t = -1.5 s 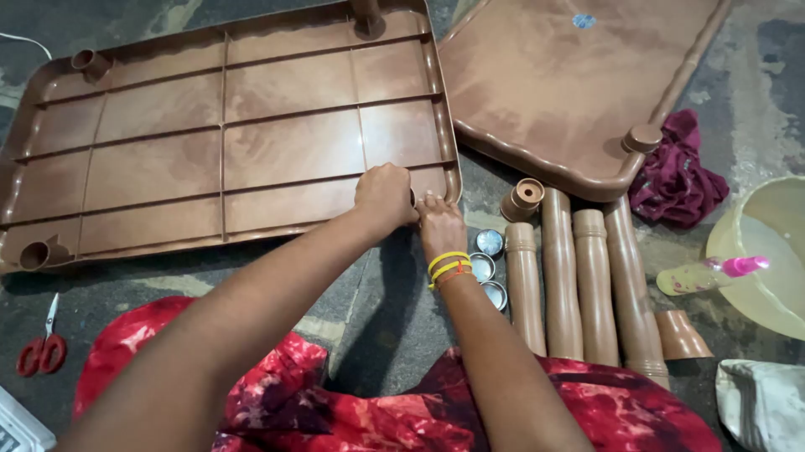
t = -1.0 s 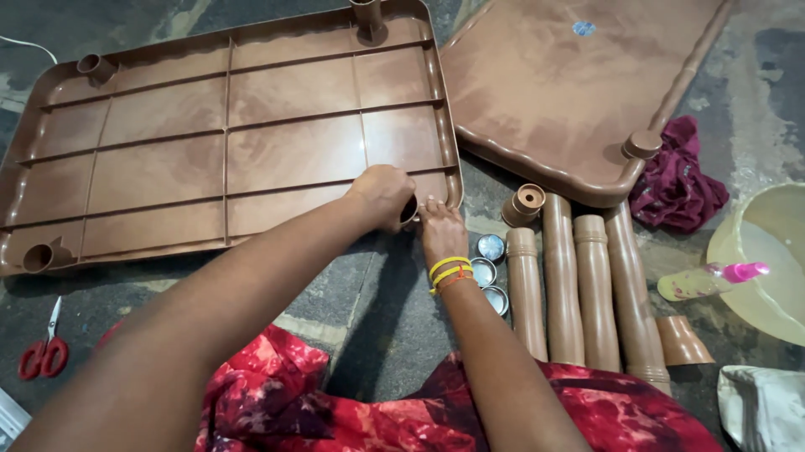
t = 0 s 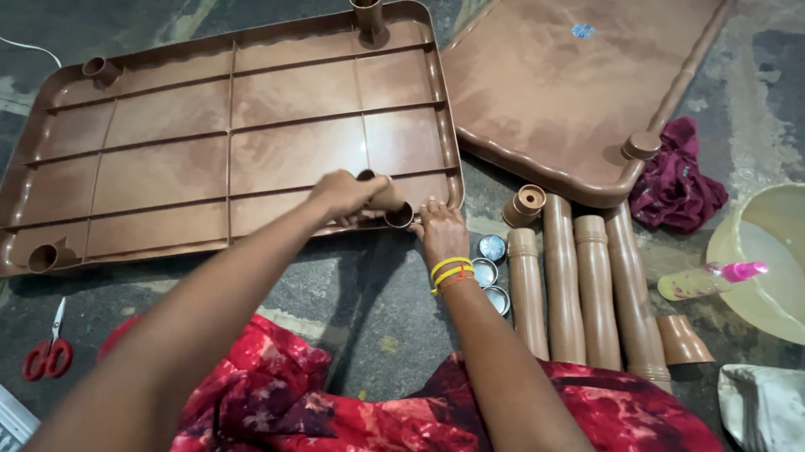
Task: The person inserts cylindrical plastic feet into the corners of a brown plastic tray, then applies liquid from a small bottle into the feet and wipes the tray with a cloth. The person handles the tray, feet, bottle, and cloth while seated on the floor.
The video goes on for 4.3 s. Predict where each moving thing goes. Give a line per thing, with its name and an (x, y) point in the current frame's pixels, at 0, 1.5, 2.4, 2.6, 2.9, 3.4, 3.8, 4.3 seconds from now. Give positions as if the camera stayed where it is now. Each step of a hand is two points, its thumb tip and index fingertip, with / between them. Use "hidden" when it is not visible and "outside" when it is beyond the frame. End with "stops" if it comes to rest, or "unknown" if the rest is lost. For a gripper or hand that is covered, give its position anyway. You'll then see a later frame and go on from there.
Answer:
brown ribbed plastic tray: (230, 133) (230, 133) (230, 133) (224, 126) (229, 132) (186, 116) (190, 95) (186, 80)
brown cylindrical plastic foot: (380, 192) (601, 256) (562, 272) stops
left hand: (387, 180)/(361, 211) (511, 299)/(489, 261) (376, 238)/(362, 235) (355, 214)/(337, 227) (350, 217)/(345, 221) (314, 195)/(297, 197) (277, 182)/(260, 171) (338, 257)/(342, 226)
right hand: (412, 229)/(423, 209) (601, 245)/(616, 231) (492, 217)/(507, 195) (457, 186)/(477, 158) (478, 172)/(496, 160) (471, 161)/(470, 163) (422, 194)/(442, 179) (359, 216)/(403, 186)

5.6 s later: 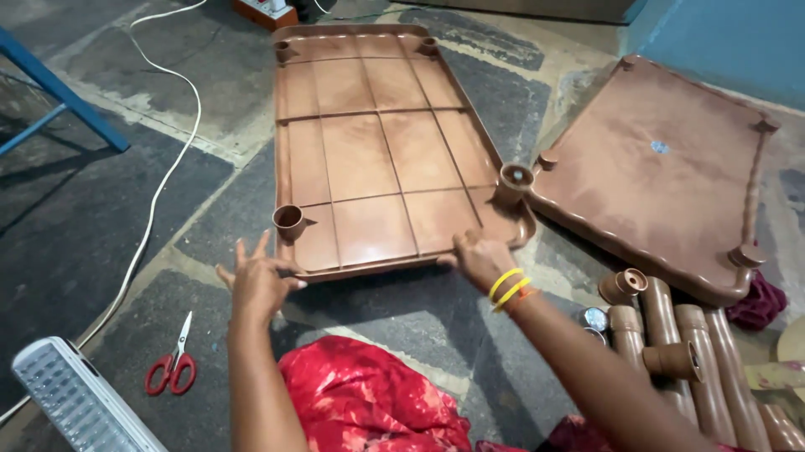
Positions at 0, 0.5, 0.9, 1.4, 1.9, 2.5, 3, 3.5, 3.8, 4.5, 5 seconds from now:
brown ribbed plastic tray: (380, 132) (382, 151) (381, 162) stops
brown cylindrical plastic foot: (512, 185) (512, 185) (479, 264) (478, 264) (476, 261) (473, 264) (473, 260) (481, 264) (480, 261) (473, 263) (478, 275)
left hand: (301, 289)/(302, 274) (419, 296)/(416, 271) (463, 319)/(443, 272) (468, 332)/(446, 270) (469, 324)/(439, 264) (461, 333)/(431, 261) (465, 332)/(431, 257) (453, 322)/(428, 263) (459, 326)/(429, 260) (460, 302)/(426, 250) (500, 281)/(501, 262)
right hand: (439, 259)/(462, 246) (402, 319)/(414, 316) (460, 274)/(503, 246) (464, 275)/(490, 260) (451, 264)/(482, 235) (464, 262)/(481, 249) (460, 259)/(477, 246) (468, 254)/(502, 253) (467, 253)/(493, 250) (472, 293)/(491, 296) (480, 300)/(481, 314)

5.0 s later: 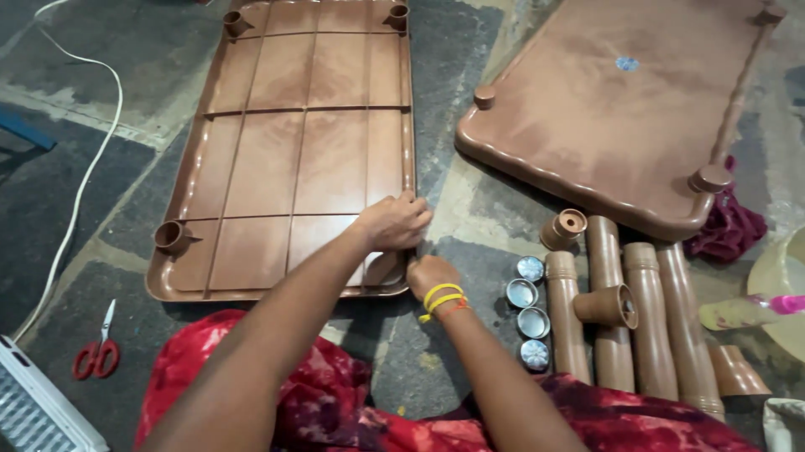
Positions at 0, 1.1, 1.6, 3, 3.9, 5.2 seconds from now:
brown ribbed plastic tray: (304, 118) (290, 125) (294, 129) (271, 133) stops
brown cylindrical plastic foot: (405, 234) (399, 234) (402, 236) (399, 216) (415, 206) (415, 206)
left hand: (420, 238)/(421, 218) (417, 234)/(415, 218) (425, 239)/(428, 215) (396, 262)/(353, 206) (392, 240)/(368, 209) (392, 243)/(368, 210)
right hand: (413, 259)/(421, 273) (415, 254)/(418, 267) (416, 253)/(419, 267) (438, 214)/(437, 228) (402, 201)/(422, 195) (402, 202)/(422, 193)

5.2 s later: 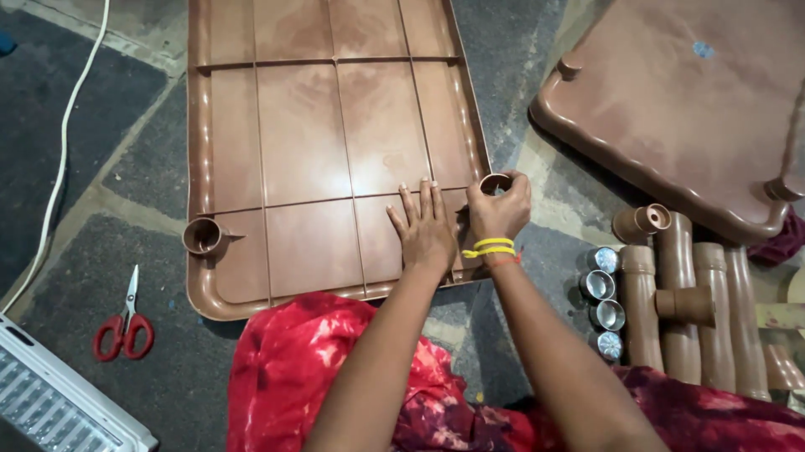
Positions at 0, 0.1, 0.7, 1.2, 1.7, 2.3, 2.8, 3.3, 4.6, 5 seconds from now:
right hand: (481, 181)/(504, 174) (481, 183)/(505, 176) (472, 196)/(492, 172) (476, 185)/(512, 178) (477, 209)/(492, 174) (473, 190)/(510, 176) (479, 212)/(491, 171) (472, 176)/(519, 166) (484, 210)/(501, 175) (479, 209)/(505, 163)

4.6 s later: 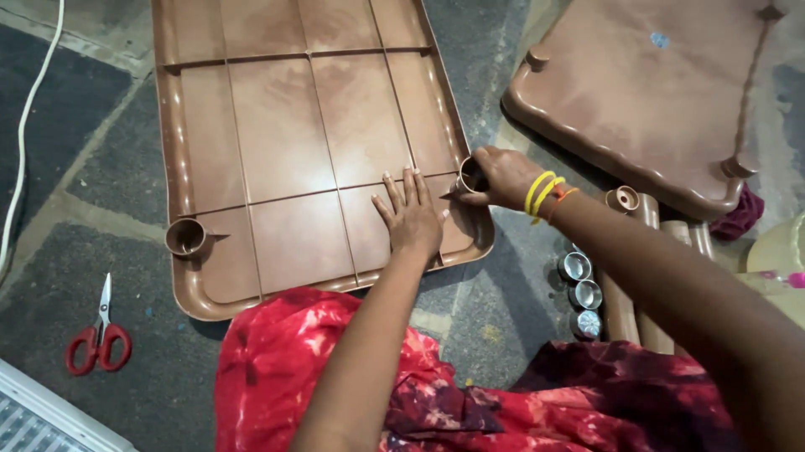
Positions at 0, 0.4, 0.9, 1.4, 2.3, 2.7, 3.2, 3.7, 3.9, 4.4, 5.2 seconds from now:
brown cylindrical plastic foot: (473, 177) (473, 172) (478, 179) (478, 170) outside (704, 323) (691, 324) stops
small spray bottle with pink top: (774, 281) (774, 281) (774, 281) (774, 281) (774, 281) (774, 281) (774, 281) (775, 280) (782, 281) (762, 220) (543, 221)
left hand: (447, 212)/(415, 171) (448, 212)/(417, 171) (450, 211)/(419, 170) (452, 209)/(419, 170) (484, 229)/(462, 177) (526, 333)/(506, 322) (528, 347)/(509, 337) (507, 346)/(490, 337) (510, 340)/(492, 334) (537, 288)/(523, 225) (522, 284)/(501, 224)
right hand: (464, 200)/(477, 165) (459, 200)/(481, 154) (478, 198)/(474, 165) (465, 197)/(494, 167) (796, 248)/outside (693, 320)/(708, 310) (721, 299)/(733, 295) (762, 258)/(801, 259) (771, 256)/(784, 258) (764, 186)/(756, 172) (526, 205)/(535, 147)

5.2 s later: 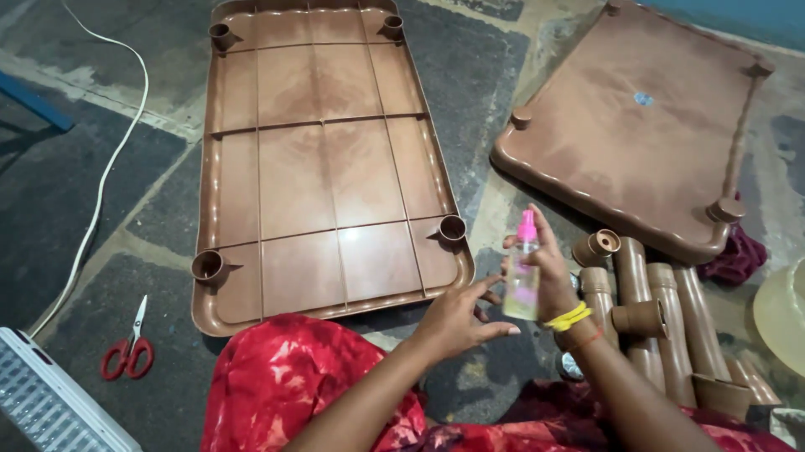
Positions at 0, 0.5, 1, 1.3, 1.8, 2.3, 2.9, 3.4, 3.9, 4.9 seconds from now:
brown ribbed plastic tray: (323, 131) (322, 130) (345, 113) (338, 114) (345, 115) (344, 109) (340, 110) (335, 110) (332, 110) (340, 110)
small spray bottle with pink top: (523, 272) (541, 260) (515, 250) (523, 251) (520, 253) (421, 259) (308, 285) (295, 286) (346, 283) (419, 238)
left hand: (513, 334)/(496, 275) (420, 296)/(424, 288) (466, 257)/(469, 260) (469, 265)/(473, 262) (292, 216)/(248, 222) (296, 211)/(304, 235) (290, 212)/(304, 230) (291, 212)/(304, 231) (313, 217)/(280, 223) (438, 263)/(451, 255)
right hand: (518, 258)/(529, 204) (527, 242)/(547, 194) (512, 267)/(512, 210) (522, 268)/(522, 216) (529, 261)/(521, 213) (452, 270)/(441, 219) (353, 277)/(329, 254) (351, 291)/(322, 255) (388, 254)/(390, 200) (475, 200)/(467, 180)

